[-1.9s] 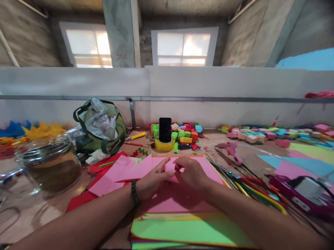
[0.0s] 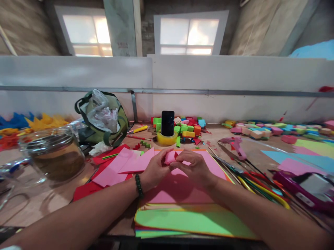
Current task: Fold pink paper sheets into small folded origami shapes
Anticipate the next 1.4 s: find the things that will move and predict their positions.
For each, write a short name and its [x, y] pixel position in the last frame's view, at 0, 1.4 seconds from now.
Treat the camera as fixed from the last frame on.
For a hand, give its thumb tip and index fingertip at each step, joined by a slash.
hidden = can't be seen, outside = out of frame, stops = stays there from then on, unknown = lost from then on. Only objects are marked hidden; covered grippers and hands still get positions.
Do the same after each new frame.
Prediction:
right hand: [172, 163]/[175, 166] [178, 153]/[177, 154]

